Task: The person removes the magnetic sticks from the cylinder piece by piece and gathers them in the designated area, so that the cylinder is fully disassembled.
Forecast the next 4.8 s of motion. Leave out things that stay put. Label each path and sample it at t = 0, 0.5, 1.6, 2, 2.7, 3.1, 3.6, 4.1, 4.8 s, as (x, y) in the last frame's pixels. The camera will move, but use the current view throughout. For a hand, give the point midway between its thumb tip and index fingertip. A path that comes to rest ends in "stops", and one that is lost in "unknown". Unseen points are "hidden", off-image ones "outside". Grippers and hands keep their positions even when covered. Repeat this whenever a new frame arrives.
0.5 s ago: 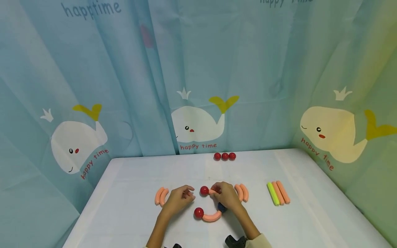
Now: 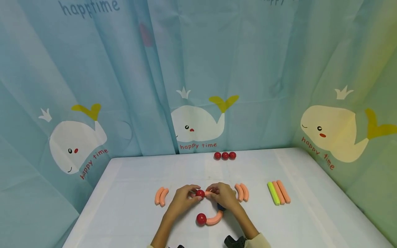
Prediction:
red magnetic ball: (200, 194) (199, 194) (198, 178) (205, 164) (210, 156) stops
left hand: (208, 193) (209, 193) (207, 178) (214, 164) (218, 157) (218, 156) (216, 156) (211, 159) (216, 192)

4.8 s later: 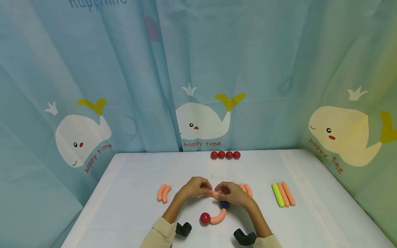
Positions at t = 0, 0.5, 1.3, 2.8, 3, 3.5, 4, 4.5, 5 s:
curved pink magnetic stick: (215, 195) (206, 195) (203, 193) (159, 181) (153, 187) (155, 190) stops
blue magnetic ball: (224, 204) (217, 198) (213, 193) (213, 193) (213, 193) (213, 193) (214, 193) (214, 195) (210, 194)
curved pink magnetic stick: (220, 218) (218, 214) (218, 208) stops
red magnetic ball: (205, 218) (207, 221) (210, 219) (210, 218) (210, 218) (210, 218) (210, 218) (210, 219) (217, 218)
left hand: (219, 191) (211, 194) (213, 193) (170, 180) (162, 185) (164, 187) (164, 187) (170, 174) (207, 188)

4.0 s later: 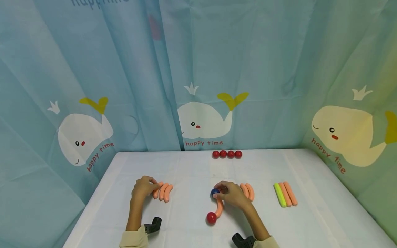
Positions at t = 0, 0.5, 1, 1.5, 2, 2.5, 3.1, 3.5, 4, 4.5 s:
blue magnetic ball: (215, 193) (215, 194) (212, 194) (205, 192) (205, 192) (205, 191) (200, 173) (206, 158) (207, 153) (207, 153)
curved pink magnetic stick: (220, 208) (220, 209) (221, 206) (218, 201) stops
red magnetic ball: (212, 218) (212, 218) (219, 218) (223, 212) stops
left hand: (166, 186) (171, 173) (209, 188) (216, 194) (216, 194) (215, 191) (210, 173) (215, 159) (216, 155) (216, 154)
right hand: (222, 192) (225, 197) (227, 200) (220, 196) stops

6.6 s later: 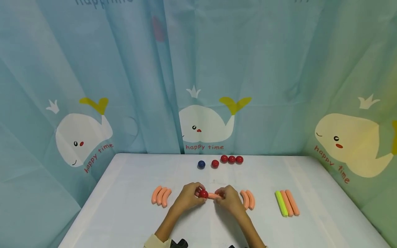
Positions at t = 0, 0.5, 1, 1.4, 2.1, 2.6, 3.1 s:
curved pink magnetic stick: (215, 196) (214, 197) (217, 195) (217, 195) (226, 192) (229, 192) hidden
red magnetic ball: (203, 194) (203, 194) (198, 184) (196, 171) (199, 163) (201, 160) hidden
left hand: (213, 196) (214, 196) (208, 184) (206, 171) (208, 164) (210, 160) unknown
right hand: (223, 198) (220, 198) (225, 196) (225, 194) (235, 195) (238, 194) unknown

